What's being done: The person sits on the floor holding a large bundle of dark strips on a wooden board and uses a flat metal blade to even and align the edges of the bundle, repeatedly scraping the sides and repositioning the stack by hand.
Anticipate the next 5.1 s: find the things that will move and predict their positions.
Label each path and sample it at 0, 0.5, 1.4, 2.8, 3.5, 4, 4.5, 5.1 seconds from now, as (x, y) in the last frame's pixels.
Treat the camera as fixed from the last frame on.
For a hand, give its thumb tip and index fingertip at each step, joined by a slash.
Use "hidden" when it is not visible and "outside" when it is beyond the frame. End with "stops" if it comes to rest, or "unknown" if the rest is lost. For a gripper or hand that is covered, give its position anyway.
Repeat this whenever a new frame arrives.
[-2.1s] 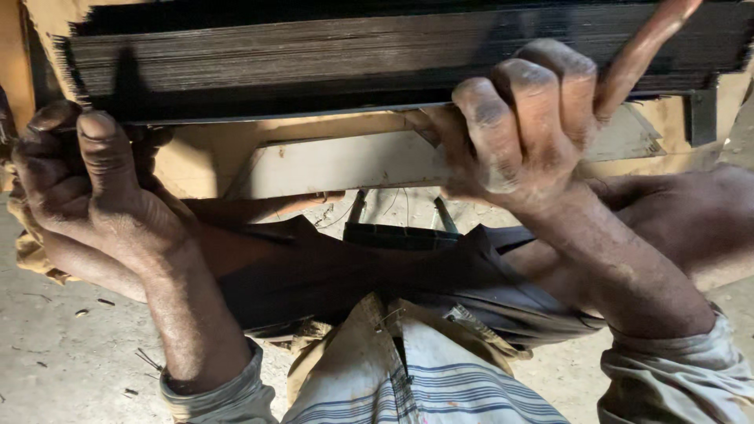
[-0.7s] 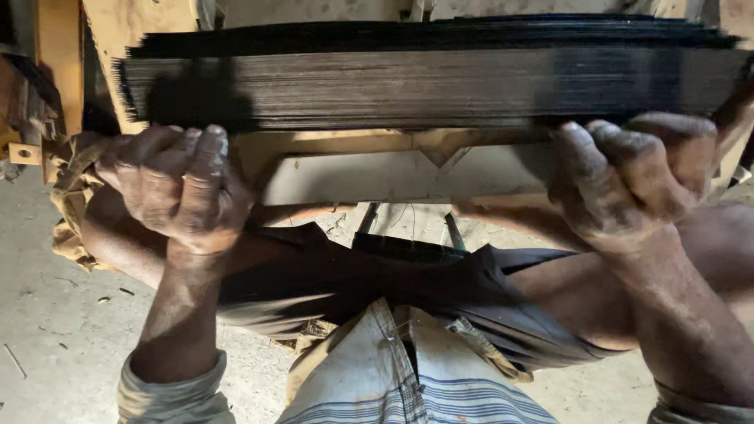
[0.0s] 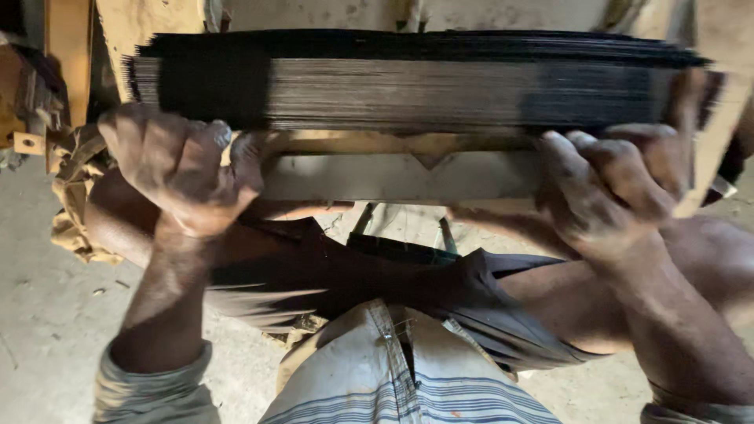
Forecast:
thin grey metal strip with angled ends: (426, 181) (426, 181) (416, 178) (492, 172) (523, 136) (504, 135) (528, 140) (449, 141)
left hand: (252, 143)/(221, 135) (272, 141)/(197, 100) (363, 207)/(364, 150) (499, 196)/(516, 177) (636, 149)/(665, 140) (630, 155)/(662, 141) (627, 149)/(651, 142) (385, 138)/(368, 132)
right hand: (547, 171)/(547, 141) (466, 216)/(502, 167) (442, 224)/(432, 166) (603, 197)/(627, 188) (593, 196)/(634, 147) (605, 204)/(622, 162) (626, 201)/(630, 161) (621, 166)/(641, 151)

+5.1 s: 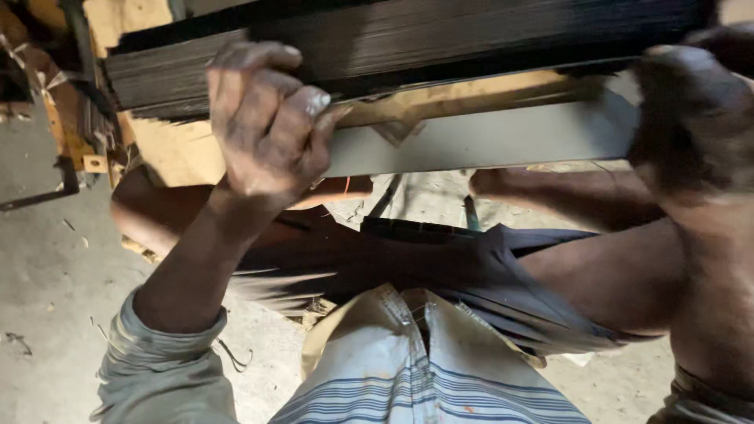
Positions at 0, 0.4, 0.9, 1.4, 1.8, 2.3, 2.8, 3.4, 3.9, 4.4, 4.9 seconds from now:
thin grey metal strip with angled ends: (406, 90) (392, 88) (396, 92) (400, 86) (388, 85) (391, 83) (391, 84) hidden hidden hidden hidden
thin grey metal strip with angled ends: (406, 153) (406, 153) (406, 153) (406, 153) (406, 153) (406, 153) (406, 153) (406, 153) (417, 142) (404, 159) (302, 129)
left hand: (347, 100)/(320, 91) (313, 89)/(302, 80) (302, 98)/(302, 92) (339, 96)/(315, 82) (310, 138)/(305, 108) (304, 110)/(302, 108) (296, 111)/(294, 105) (378, 176)/(386, 130) (385, 169)/(391, 143) (369, 185)/(374, 142) (223, 167)/(205, 143)
right hand: (623, 93)/(639, 66) (593, 93)/(590, 74) (596, 89)/(583, 78) (610, 78)/(586, 74) (623, 72)/(601, 70) (617, 85)/(600, 75) (600, 99)/(592, 93) (421, 205)/(421, 115) (430, 197)/(434, 130) (443, 187)/(437, 134) (351, 153)/(342, 123)

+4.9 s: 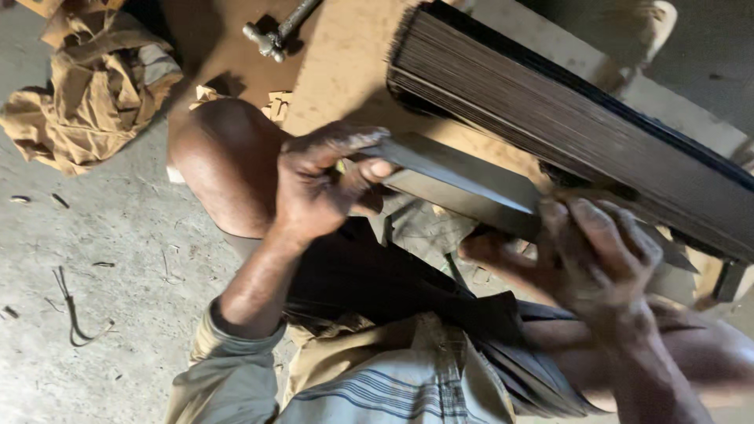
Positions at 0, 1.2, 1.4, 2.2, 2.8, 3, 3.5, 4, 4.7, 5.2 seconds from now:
thin grey metal strip with angled ends: (512, 194) (460, 114) (456, 128) (449, 126) (443, 106) (485, 141) (554, 186) (560, 188) (552, 191) (546, 187)
left hand: (390, 171)/(385, 141) (401, 163)/(358, 95) (398, 182)/(366, 157) (397, 186)/(394, 148) (391, 141)/(362, 75) (394, 123)/(364, 53) (350, 93)/(328, 72) (380, 97)/(332, 62) (377, 107)/(325, 71) (359, 97)/(319, 71)
right hand: (519, 226)/(538, 205) (493, 135)/(512, 127) (494, 136)/(518, 126) (489, 132)/(504, 123) (486, 125)/(500, 119) (569, 188)/(584, 187) (599, 222)/(634, 226) (580, 214)/(595, 210) (577, 210)/(589, 221) (569, 199)/(586, 206)

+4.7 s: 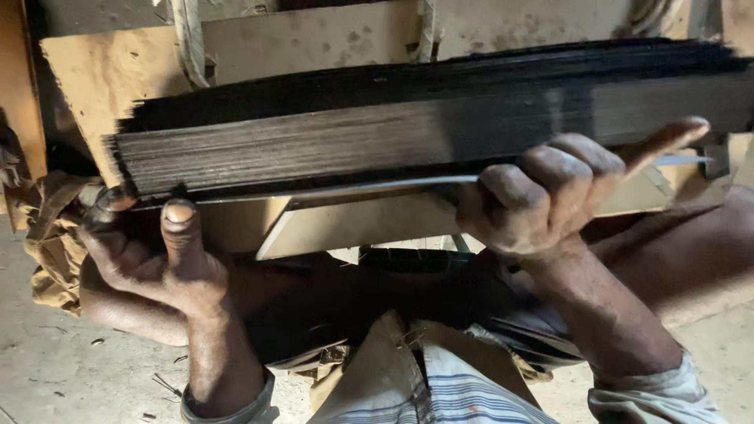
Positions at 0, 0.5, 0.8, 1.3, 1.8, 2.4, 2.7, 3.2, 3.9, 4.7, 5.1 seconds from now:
thin grey metal strip with angled ends: (418, 183) (419, 171) (436, 163) (469, 163) (463, 173) (459, 172) (464, 170) (456, 169) (445, 151) (438, 160) (441, 157)
left hand: (182, 214)/(132, 198) (176, 201)/(136, 192) (215, 188)/(138, 186) (388, 165)/(404, 170) (391, 172)/(397, 173) (387, 170)/(396, 172) (389, 167)/(401, 171) (382, 170)/(401, 170) (368, 183)/(383, 166) (244, 198)/(252, 191) (263, 201)/(264, 186)
right hand: (481, 167)/(495, 177) (463, 162)/(484, 161) (476, 189)/(515, 159) (603, 222)/(653, 178) (577, 255)/(608, 208) (548, 226)/(615, 179) (541, 229)/(602, 181) (558, 209)/(554, 202) (704, 116)/(716, 87) (542, 169)/(547, 155) (550, 171)/(554, 158)

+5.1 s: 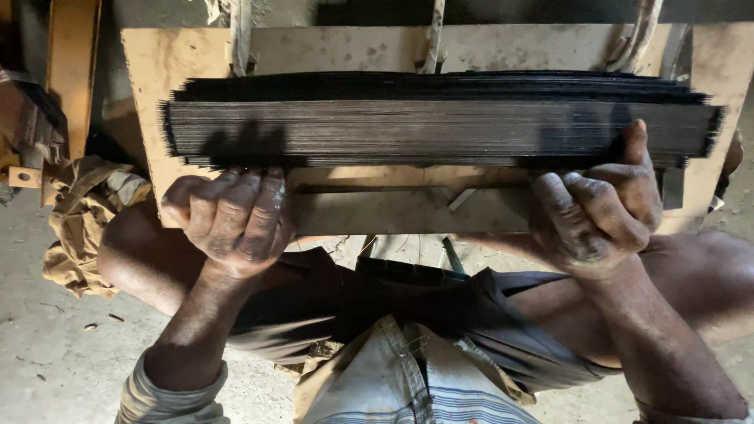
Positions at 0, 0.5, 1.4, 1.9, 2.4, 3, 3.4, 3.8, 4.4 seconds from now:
thin grey metal strip with angled ends: (451, 217) (451, 217) (448, 206) (439, 227) (463, 210) (517, 172) (501, 167) (496, 168) (506, 174)
left hand: (274, 189)/(277, 175) (288, 178)/(280, 173) (381, 229)/(378, 183) (383, 243)/(380, 199) (362, 198)/(384, 174) (600, 175)/(611, 165) (613, 180)/(616, 165) (635, 185)/(638, 164) (639, 189)/(648, 171)
right hand: (536, 191)/(538, 178) (551, 172)/(543, 166) (477, 257)/(469, 208) (468, 254)/(458, 202) (607, 222)/(627, 217) (627, 194)/(655, 181) (613, 199)/(628, 192) (616, 199)/(646, 184) (612, 194)/(641, 179)

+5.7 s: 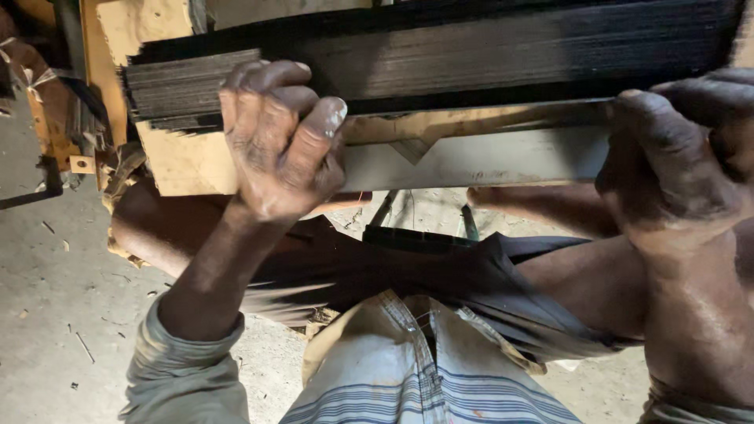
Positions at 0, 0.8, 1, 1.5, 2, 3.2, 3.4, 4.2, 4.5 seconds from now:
thin grey metal strip with angled ends: (418, 111) (412, 112) (415, 109) (424, 116) (416, 112) (402, 108) hidden hidden hidden
left hand: (348, 117)/(335, 104) (333, 116)/(319, 107) (341, 110)/(322, 104) (339, 108)/(321, 109) (354, 115)/(326, 107) (297, 131)/(295, 129) (298, 156)/(300, 139) (395, 184)/(405, 160) (393, 183)/(413, 131)
right hand: (603, 115)/(618, 104) (584, 121)/(585, 115) (589, 111)/(585, 106) (589, 126)/(575, 119) (565, 124)/(582, 111) (572, 128)/(571, 116) (494, 179)/(533, 133) (433, 228)/(438, 177) (424, 237)/(422, 169)

